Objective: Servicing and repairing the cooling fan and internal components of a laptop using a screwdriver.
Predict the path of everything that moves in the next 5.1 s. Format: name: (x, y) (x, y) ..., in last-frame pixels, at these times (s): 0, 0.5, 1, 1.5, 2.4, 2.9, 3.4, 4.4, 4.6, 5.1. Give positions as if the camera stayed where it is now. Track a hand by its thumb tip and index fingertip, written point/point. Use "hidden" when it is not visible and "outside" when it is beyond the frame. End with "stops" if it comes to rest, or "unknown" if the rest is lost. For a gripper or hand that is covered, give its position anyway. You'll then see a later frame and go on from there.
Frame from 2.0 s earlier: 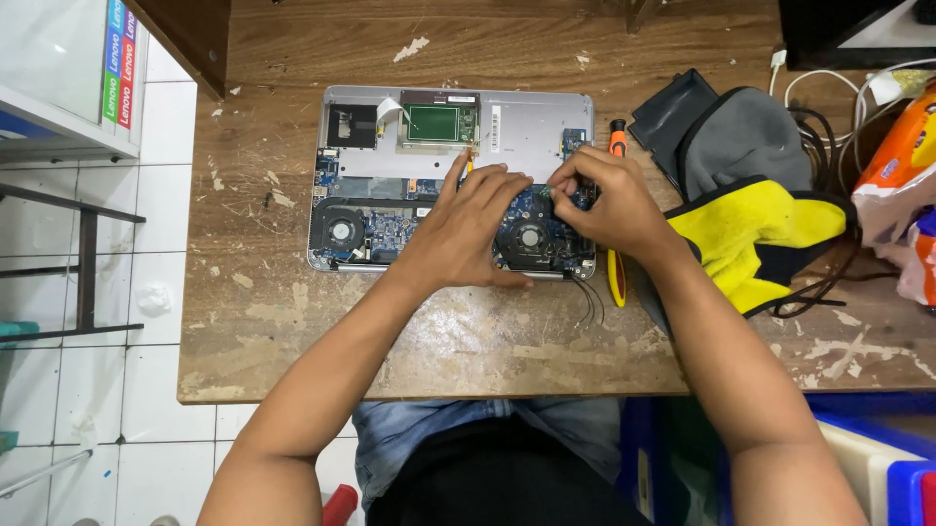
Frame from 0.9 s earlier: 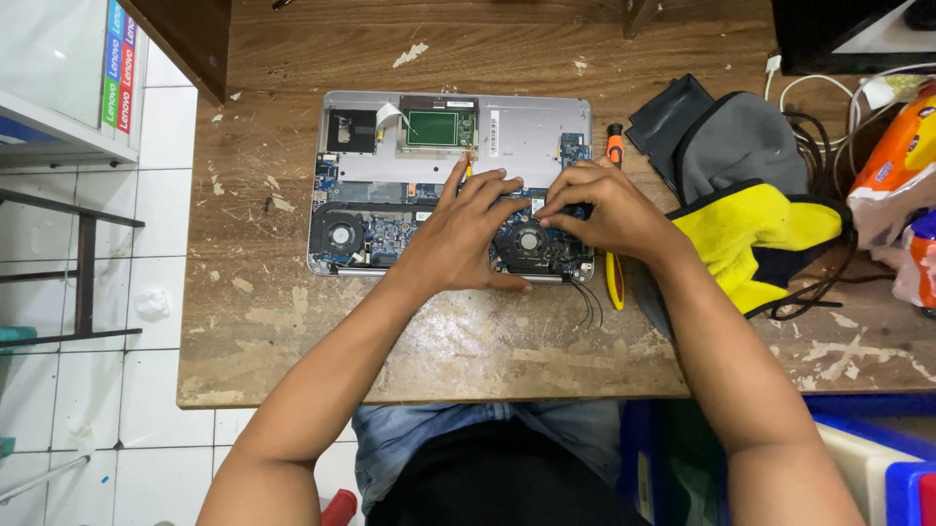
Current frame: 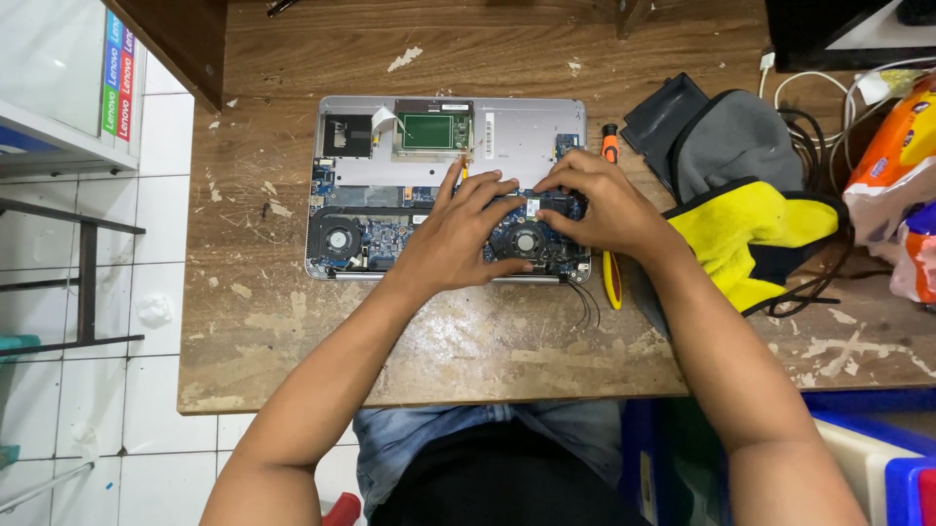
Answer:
orange and black screwdriver: (610, 152) (610, 152) (610, 152) (612, 154) (562, 174) (392, 223) (288, 236) (281, 257) stops
left hand: (533, 270)/(524, 203) (534, 269)/(525, 202) (535, 269)/(531, 210) (533, 267)/(532, 212) (470, 259)/(462, 227) (279, 272)/(244, 253) (279, 274)/(230, 240) (252, 259)/(239, 234) (239, 252)/(236, 232) (240, 251)/(243, 241)
right hand: (544, 214)/(537, 191) (540, 213)/(537, 189) (558, 195)/(556, 182) (605, 174)/(619, 153) (558, 182)/(568, 159) (381, 244)/(383, 215) (295, 246)/(288, 233) (311, 262)/(284, 285) (313, 263)/(285, 290) (313, 267)/(287, 294)

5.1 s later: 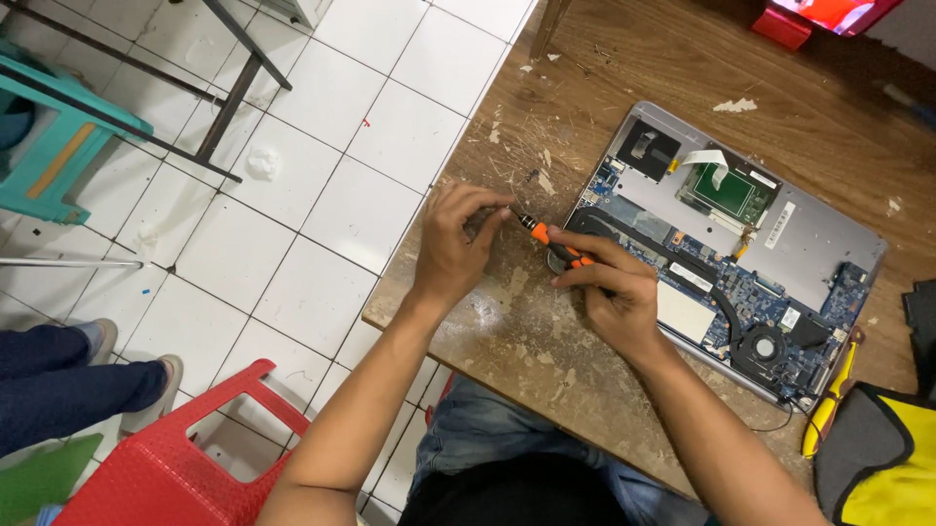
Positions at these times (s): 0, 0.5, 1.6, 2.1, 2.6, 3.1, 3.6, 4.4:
orange and black screwdriver: (562, 247) (584, 246) (593, 222) (584, 208) (603, 217) (606, 226) stops
left hand: (510, 210)/(514, 202) (513, 213)/(512, 211) (521, 196)/(521, 187) (527, 198)/(532, 175) (539, 199)/(537, 172) (538, 199)/(535, 186) (532, 198)/(530, 192) (530, 200)/(532, 197)
right hand: (576, 267)/(550, 283) (581, 260)/(574, 270) (589, 236)/(584, 235) (587, 224)/(579, 221) (602, 229)/(607, 227) (608, 242)/(620, 233) stops

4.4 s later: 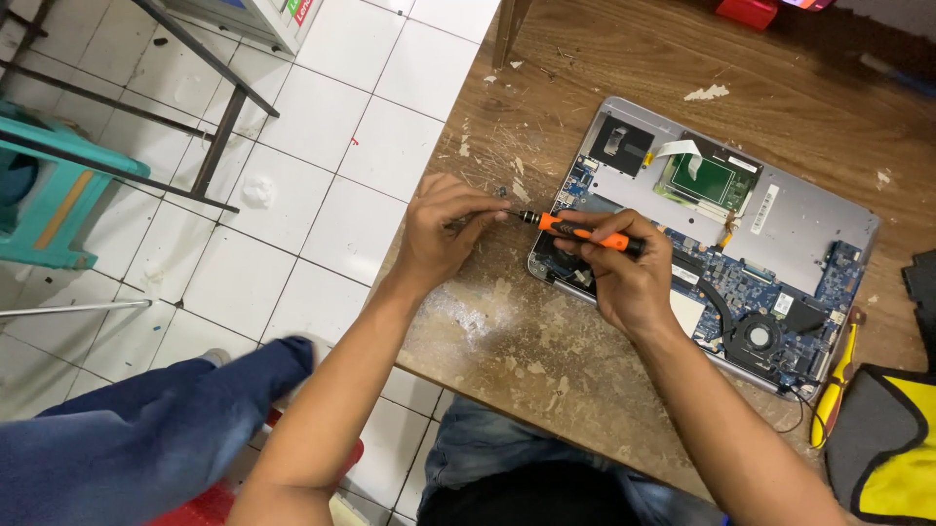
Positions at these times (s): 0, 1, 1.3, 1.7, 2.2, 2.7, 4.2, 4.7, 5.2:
opened silver laptop: (706, 244) (706, 244) (706, 244) (706, 244) (706, 252) (694, 249) (698, 289) (696, 296) (688, 338)
orange and black screwdriver: (579, 232) (584, 236) (586, 233) (598, 238) (857, 280) (890, 287) (889, 289) (869, 285) (873, 283)
left hand: (502, 211)/(504, 207) (511, 217)/(514, 218) (514, 220)/(514, 219) (542, 240)/(530, 209) (615, 316)/(612, 294) (729, 293)/(720, 225) (743, 341)/(719, 259) (740, 353)/(715, 270) (715, 391)/(701, 311)
right hand: (585, 248)/(595, 239) (580, 246)/(594, 236) (588, 240)/(593, 229) (599, 243)/(607, 226) (867, 288)/(914, 248) (911, 279)/outside (890, 272)/outside (881, 271)/outside (884, 271)/outside

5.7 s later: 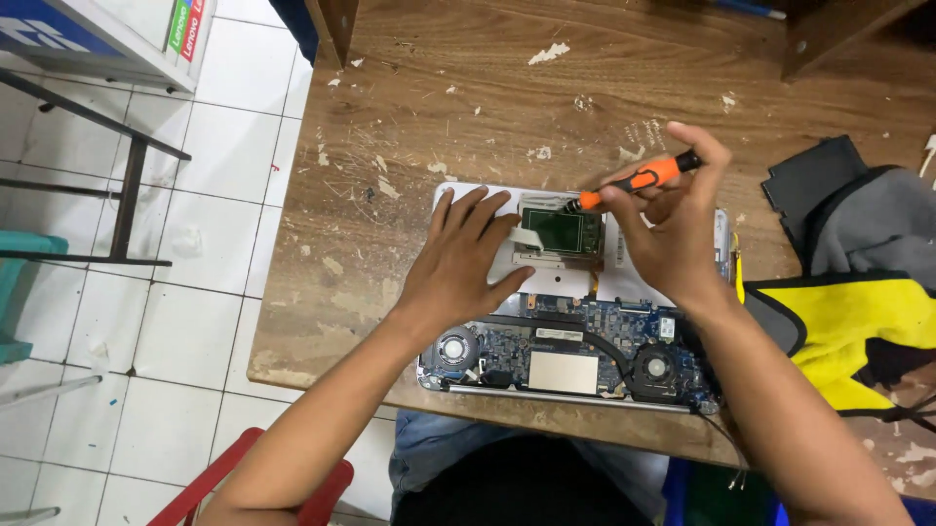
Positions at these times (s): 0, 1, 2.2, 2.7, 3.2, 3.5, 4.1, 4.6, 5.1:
orange and black screwdriver: (630, 184) (553, 171) (546, 170) (544, 176) (535, 183) (548, 173) (547, 181) (544, 179) (548, 173)
left hand: (530, 270)/(516, 220) (527, 266)/(519, 205) (492, 188)/(522, 154) (507, 192)/(522, 178) (504, 189)/(518, 190) (509, 189)/(517, 194) (496, 179)/(508, 180) (492, 174)/(504, 175) (509, 198)/(516, 201)
right hand: (604, 192)/(664, 136) (552, 182)/(568, 130) (532, 186)/(535, 128) (533, 190)/(534, 133) (522, 196)/(522, 145) (527, 184)/(535, 135) (538, 196)/(541, 141) (535, 196)/(550, 142) (532, 187)/(567, 132)

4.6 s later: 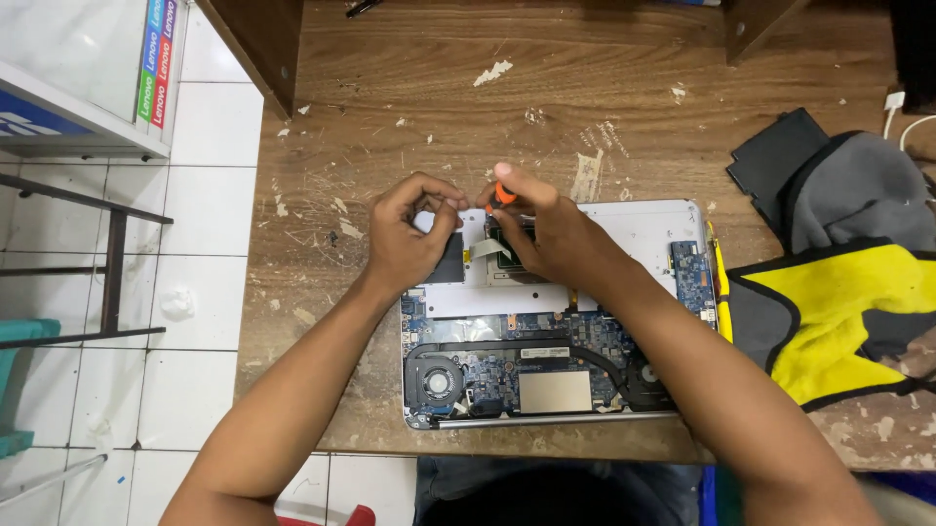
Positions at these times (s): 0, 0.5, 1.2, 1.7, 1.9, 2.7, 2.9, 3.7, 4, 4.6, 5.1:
orange and black screwdriver: (500, 197) (505, 190) (498, 191) (515, 191) (467, 193) (335, 219) (319, 220) (356, 198) (373, 205) (381, 204) (417, 198)
left hand: (451, 199)/(461, 198) (470, 221)/(477, 222) (491, 253)/(503, 251) (369, 271)/(364, 247) (314, 287)/(303, 265) (330, 278)/(301, 245) (326, 277)/(297, 244) (327, 260)/(310, 245) (333, 262)/(325, 255) (339, 264)/(329, 256) (332, 253)/(322, 240)
right hand: (496, 215)/(498, 159) (492, 206)/(514, 147) (490, 209)/(511, 149) (502, 200)/(528, 167) (461, 201)/(478, 149) (336, 237)/(324, 175) (324, 238)/(303, 179) (346, 217)/(368, 126) (363, 223)/(386, 139) (373, 215)/(400, 131) (406, 212)/(442, 134)

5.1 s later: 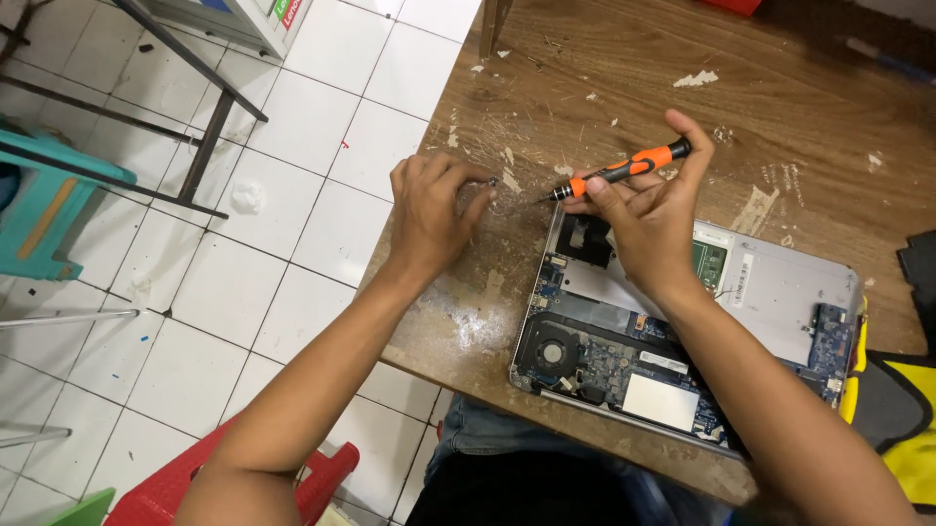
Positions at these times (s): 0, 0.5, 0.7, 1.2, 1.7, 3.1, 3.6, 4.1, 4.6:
opened silver laptop: (684, 332) (675, 316) (681, 313) (691, 255) (695, 223) stops
orange and black screwdriver: (616, 172) (746, 196) (811, 220) (861, 238) (890, 256) (897, 256) (912, 261) (923, 272) outside
left hand: (487, 197)/(486, 182) (604, 428)/(630, 358) (619, 410)/(669, 363) (642, 351)/(680, 298) (768, 289)/(780, 265) (788, 305)/(777, 291) (779, 293)/(779, 283) stops
right hand: (597, 182)/(674, 120) (722, 198)/(810, 153) (790, 222)/(882, 178) (842, 233)/outside (862, 255)/outside (867, 253)/outside (869, 257)/outside (858, 268)/outside (868, 280)/outside

